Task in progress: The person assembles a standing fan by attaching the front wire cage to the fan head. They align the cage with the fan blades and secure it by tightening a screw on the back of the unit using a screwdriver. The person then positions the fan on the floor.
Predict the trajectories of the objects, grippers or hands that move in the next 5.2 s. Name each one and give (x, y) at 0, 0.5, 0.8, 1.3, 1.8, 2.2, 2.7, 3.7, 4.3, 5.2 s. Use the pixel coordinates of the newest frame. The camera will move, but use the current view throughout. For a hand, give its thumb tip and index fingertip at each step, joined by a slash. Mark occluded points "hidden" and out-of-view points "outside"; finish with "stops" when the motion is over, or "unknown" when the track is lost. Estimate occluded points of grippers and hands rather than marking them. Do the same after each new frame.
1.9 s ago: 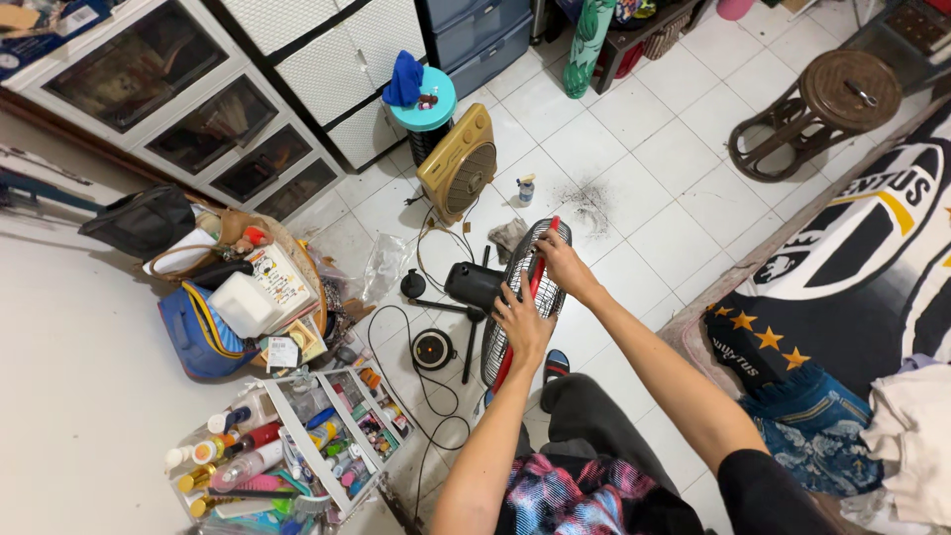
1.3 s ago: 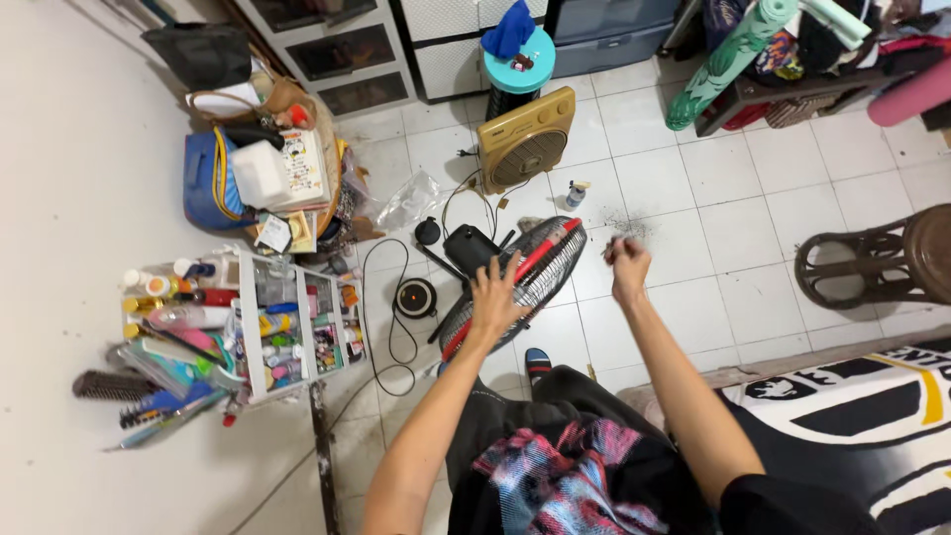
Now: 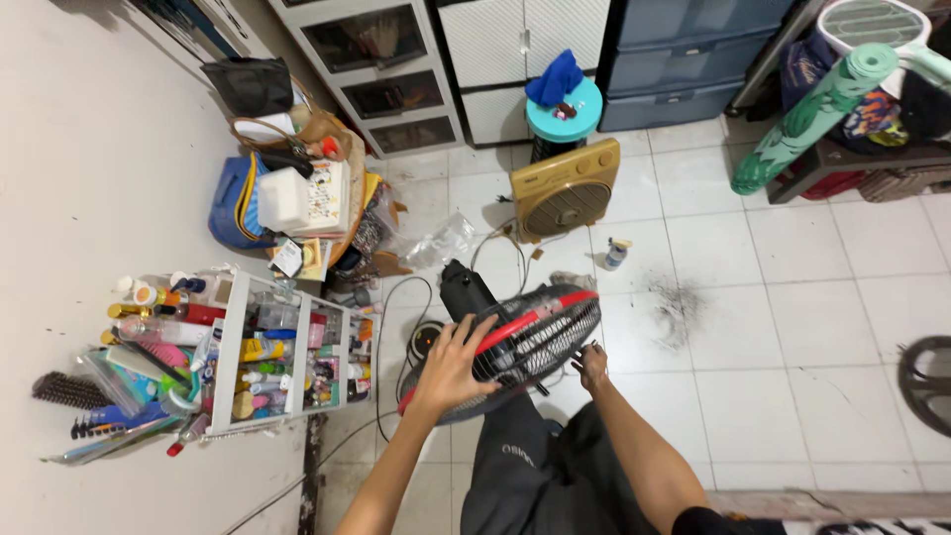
black standing fan with red-rimmed wire cage: (502, 351) (495, 347) (495, 345) (498, 342) (491, 347) (488, 358) (481, 366) (482, 368) stops
small metal clip: (581, 358) hidden hidden hidden (648, 324) (576, 274) (530, 282) hidden hidden hidden
right hand: (586, 339)/(582, 337) (550, 356)/(545, 352) (556, 354)/(550, 351) (559, 352)/(554, 352) (649, 327)/(644, 327) (572, 283)/(568, 255) (540, 290)/(524, 274) (525, 316)/(508, 312) stops

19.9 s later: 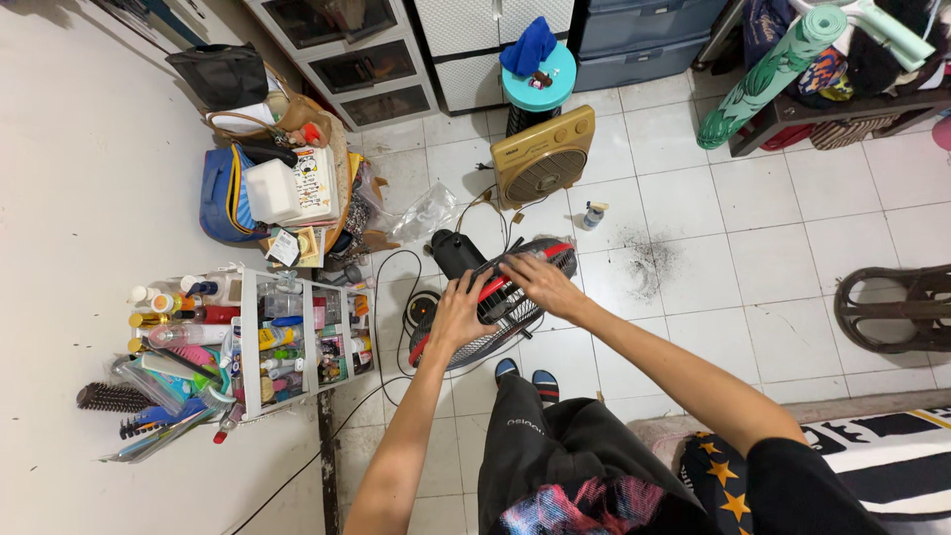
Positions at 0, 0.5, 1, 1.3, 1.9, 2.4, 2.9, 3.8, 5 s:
black standing fan with red-rimmed wire cage: (492, 303) (492, 303) (493, 303) (495, 304) (494, 303) (494, 302) (499, 294) (489, 262) (489, 262)
small metal clip: hidden hidden hidden hidden hidden hidden (611, 297) (637, 389) (744, 408)
left hand: (495, 330)/(489, 266) (496, 333)/(488, 267) (495, 333)/(490, 267) (497, 334)/(491, 269) (497, 335)/(490, 270) (500, 337)/(490, 271) (505, 332)/(484, 278) (455, 422)/(450, 420) (732, 398)/(738, 399)
right hand: (527, 280)/(505, 260) (529, 278)/(514, 266) (526, 289)/(507, 270) (532, 289)/(519, 278) (530, 285)/(519, 277) (529, 287)/(517, 279) (615, 287)/(617, 285) (636, 389)/(628, 376) (751, 406)/(750, 403)

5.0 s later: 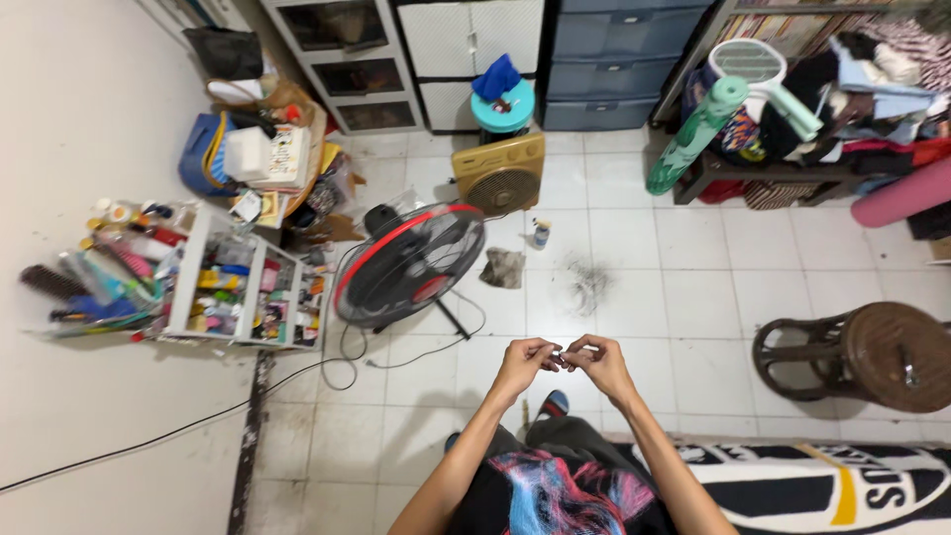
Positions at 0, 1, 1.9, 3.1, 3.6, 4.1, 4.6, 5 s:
black standing fan with red-rimmed wire cage: (410, 267) (410, 267) (410, 267) (410, 267) (410, 267) (410, 267) (410, 267) (443, 277)
small metal clip: (562, 357) (855, 354) hidden hidden hidden hidden hidden hidden
left hand: (551, 346)/(559, 350) (792, 289)/(794, 290) (830, 269)/(825, 272) (882, 230)/(877, 180) (630, 280)/(636, 249) (555, 359)/(538, 351) (390, 344)/(379, 348) (388, 308)/(340, 270)
right hand: (567, 355)/(568, 354) (847, 351)/(853, 351) (837, 357)/(841, 358) (866, 209)/(801, 211) (656, 291)/(633, 264) (589, 246)/(579, 227) (478, 242)/(467, 198) (457, 248)/(442, 203)

